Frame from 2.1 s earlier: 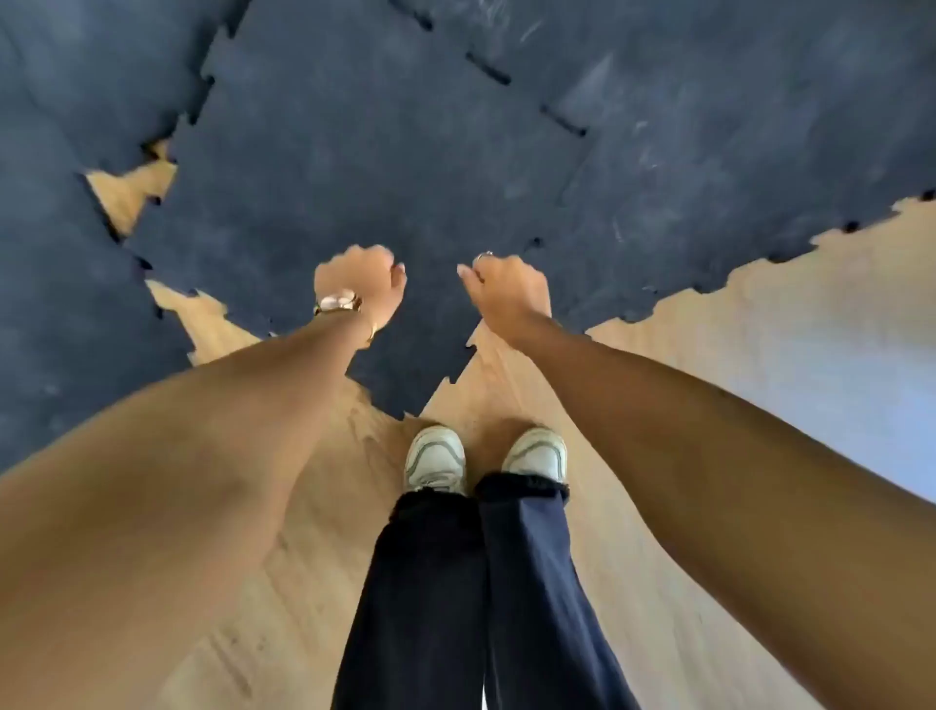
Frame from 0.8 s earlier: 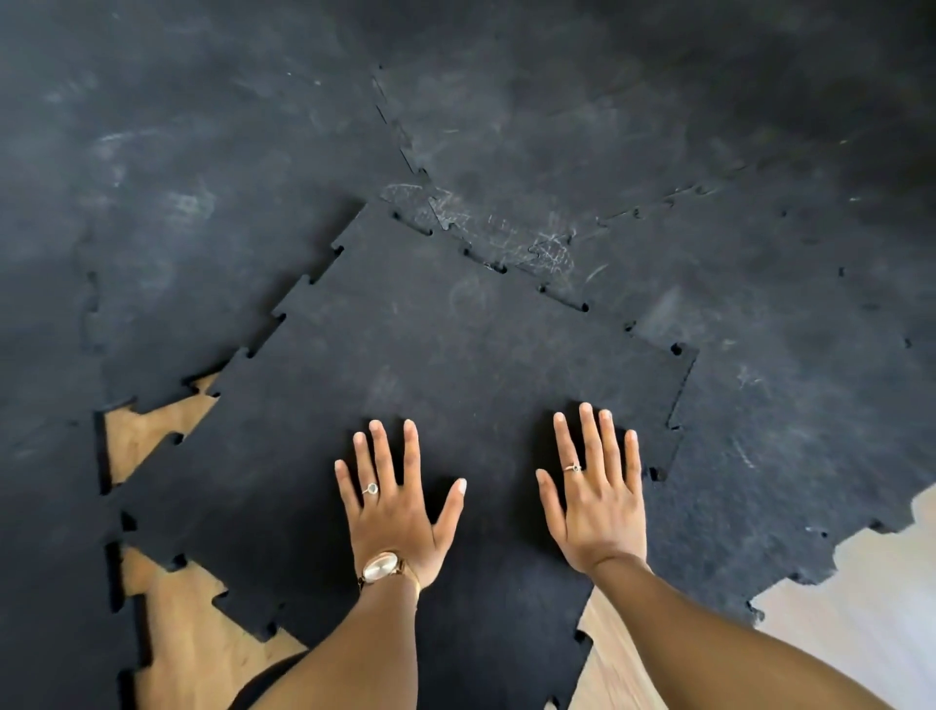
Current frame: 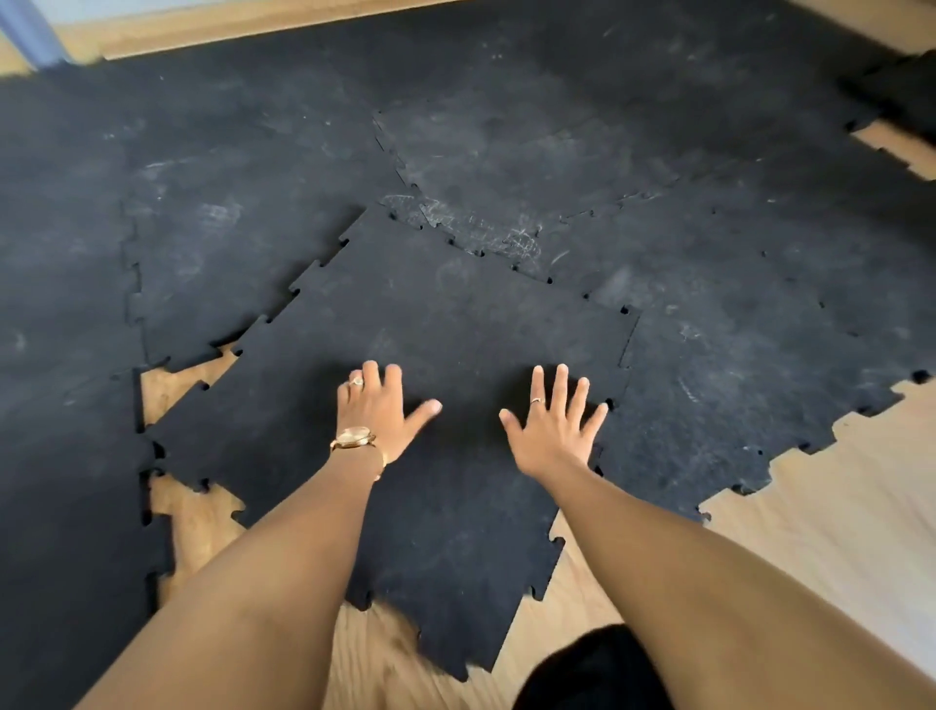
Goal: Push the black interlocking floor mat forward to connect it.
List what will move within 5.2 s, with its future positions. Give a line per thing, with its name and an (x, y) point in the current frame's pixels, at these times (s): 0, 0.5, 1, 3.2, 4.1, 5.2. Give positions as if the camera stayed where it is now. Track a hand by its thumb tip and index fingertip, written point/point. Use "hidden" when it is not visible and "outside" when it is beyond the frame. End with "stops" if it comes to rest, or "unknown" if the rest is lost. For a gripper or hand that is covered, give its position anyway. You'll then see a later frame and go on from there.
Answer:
black interlocking floor mat tile: (411, 369) (417, 383) (400, 394) (351, 480) (363, 475) (346, 456)
left hand: (436, 403)/(394, 375) (323, 392)/(219, 357) (308, 416)/(201, 393) (226, 647)/(151, 684) (204, 653)/(128, 684) (248, 528)/(198, 541)
right hand: (504, 408)/(546, 364) (425, 491)/(535, 425) (431, 507)/(580, 445) (523, 404)/(545, 409) (517, 326)/(540, 357) (444, 396)/(507, 347)

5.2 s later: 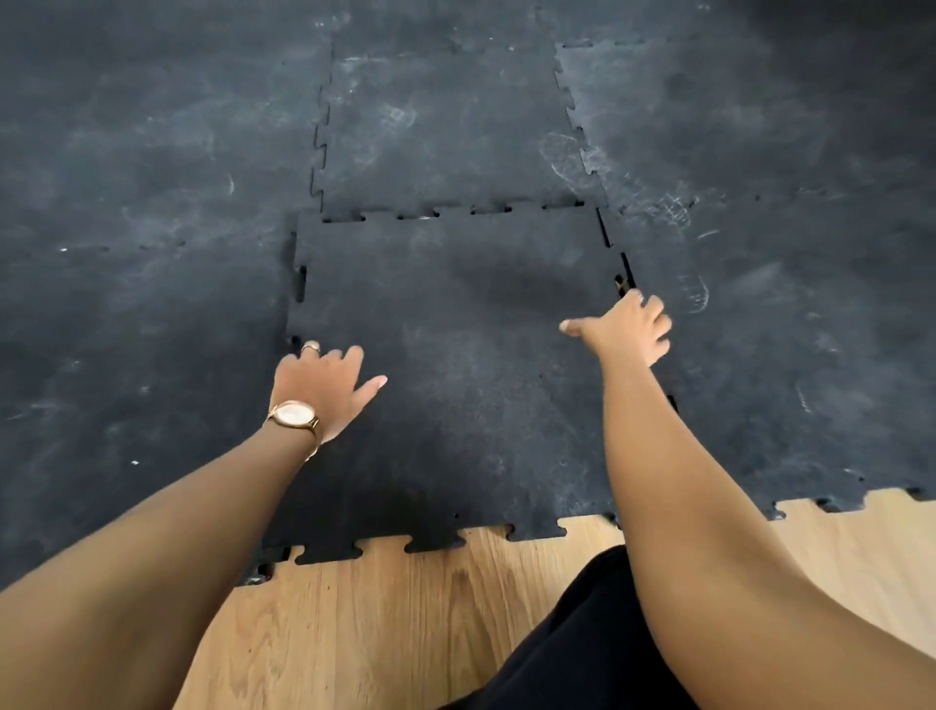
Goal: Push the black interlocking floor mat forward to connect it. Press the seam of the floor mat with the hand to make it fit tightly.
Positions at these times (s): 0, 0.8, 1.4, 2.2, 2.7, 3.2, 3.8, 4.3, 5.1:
black interlocking floor mat tile: (461, 354) (463, 355) (472, 360) (465, 348) (453, 340) (481, 342) (469, 339) (470, 328) (473, 337)
left hand: (382, 379)/(343, 376) (508, 351)/(462, 283) (399, 335)/(305, 338) (506, 329)/(468, 296) (673, 348)/(655, 322) (648, 351)/(650, 313) (607, 400)/(643, 330) (558, 399)/(633, 328) (563, 396)/(650, 326)
right hand: (566, 327)/(636, 302) (573, 387)/(650, 381) (583, 391)/(662, 379) (614, 393)/(683, 397) unknown

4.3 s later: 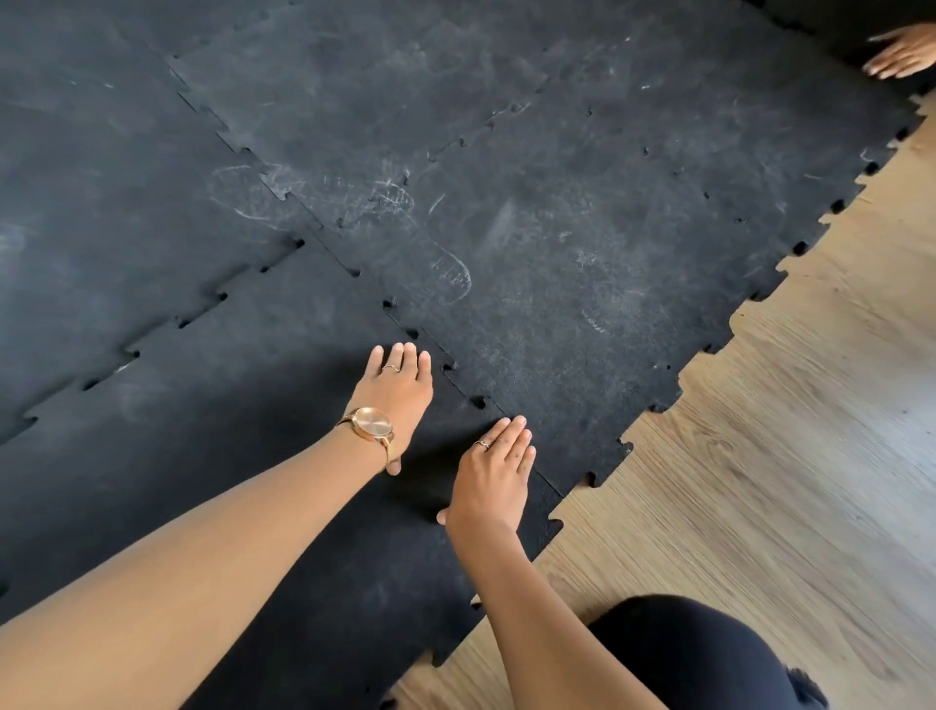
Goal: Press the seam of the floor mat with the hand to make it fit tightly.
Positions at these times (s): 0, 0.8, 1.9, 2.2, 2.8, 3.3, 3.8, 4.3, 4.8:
black interlocking floor mat tile: (230, 476) (242, 481) (240, 490) (238, 493) (248, 492) (257, 499) (257, 494) (266, 484) (256, 479)
left hand: (385, 469)/(416, 348) (389, 462)/(428, 338) (385, 384)/(315, 355) (376, 384)/(317, 355) (369, 384)/(317, 355) (370, 384)/(319, 356) (373, 384)/(320, 359) stops
right hand: (469, 487)/(514, 418) (457, 491)/(498, 404) (438, 344)/(476, 390) (411, 312)/(450, 360) (381, 306)/(422, 337) (338, 306)/(351, 245) (301, 278)/(310, 221) (213, 210)/(234, 137) (194, 189)/(217, 125)

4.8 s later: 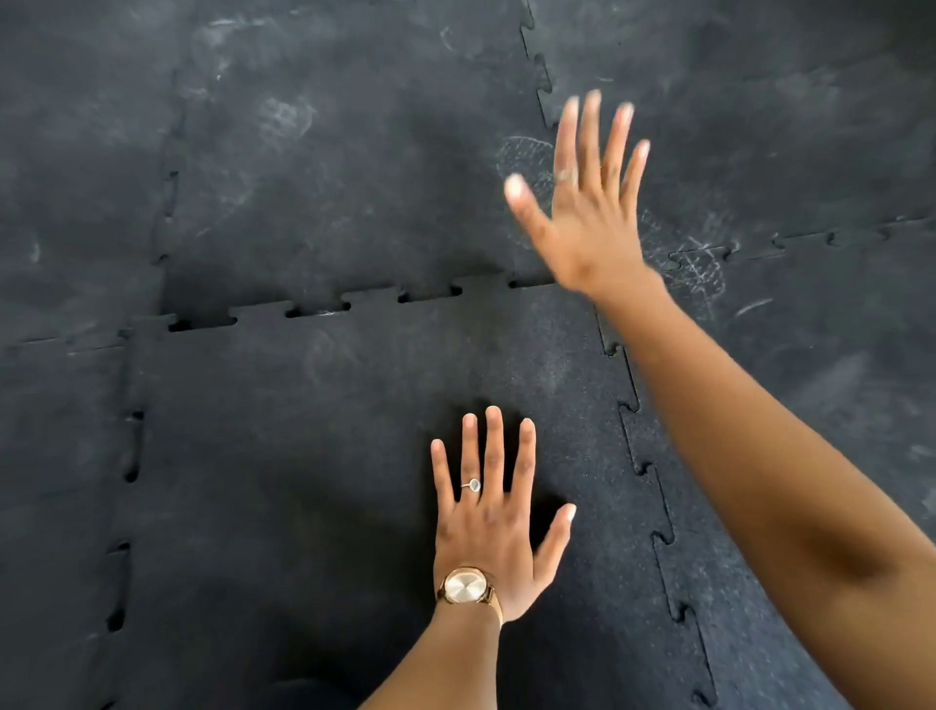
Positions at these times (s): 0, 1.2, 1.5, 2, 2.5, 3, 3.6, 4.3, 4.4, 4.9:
black interlocking floor mat tile: (388, 520) (370, 509) (367, 496) (361, 490) (384, 500) (371, 501) (370, 488) (380, 491) (379, 489) (371, 479)
left hand: (562, 503)/(518, 427) (368, 344)/(287, 325) (364, 341)/(285, 324) (366, 340)/(286, 323) (304, 374)/(235, 351) (258, 402)/(183, 380) (262, 405)/(185, 381) stops
right hand: (512, 173)/(578, 103) (515, 217)/(565, 180) (399, 216)/(434, 153) (430, 124)/(500, 80) (415, 220)/(458, 178) (309, 139)/(353, 77) (306, 229)/(358, 176) (208, 254)/(262, 207) (209, 255)/(263, 205) (249, 258)/(313, 213)

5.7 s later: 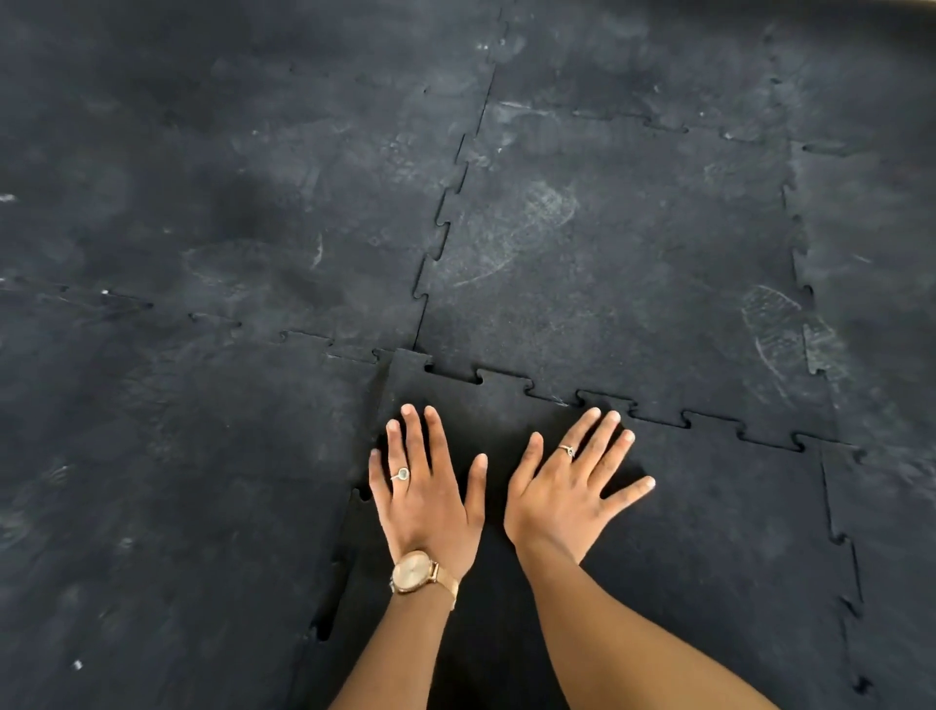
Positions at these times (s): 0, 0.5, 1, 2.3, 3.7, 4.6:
black interlocking floor mat tile: (585, 600) (580, 572) (579, 579) (578, 608) (580, 643) (600, 680)
left hand: (473, 457)/(424, 420) (457, 299)/(408, 258) (550, 282)/(522, 224) (461, 380)/(436, 323) (448, 496)/(414, 414) (395, 559)/(371, 487)
right hand: (545, 440)/(599, 418) (538, 440)/(592, 419) (541, 441)/(596, 418) (501, 516)/(559, 490) (476, 580)/(536, 539) (476, 583)/(534, 541)

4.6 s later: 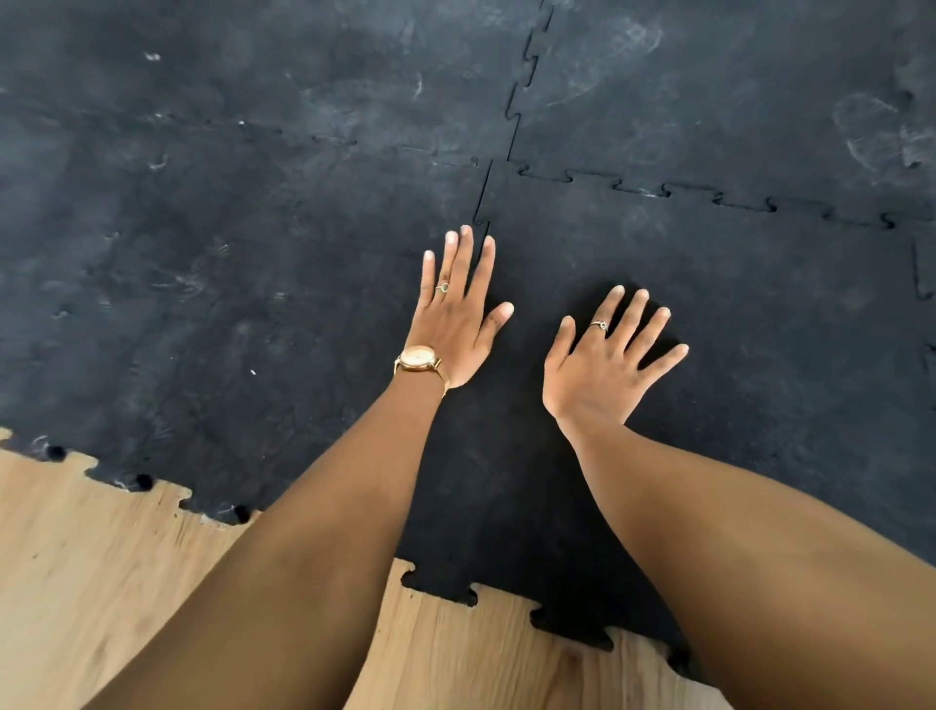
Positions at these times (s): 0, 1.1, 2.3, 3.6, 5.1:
left hand: (504, 298)/(483, 240) (455, 292)/(411, 243) (428, 346)/(367, 300) (428, 296)/(385, 265) (485, 228)/(449, 191)

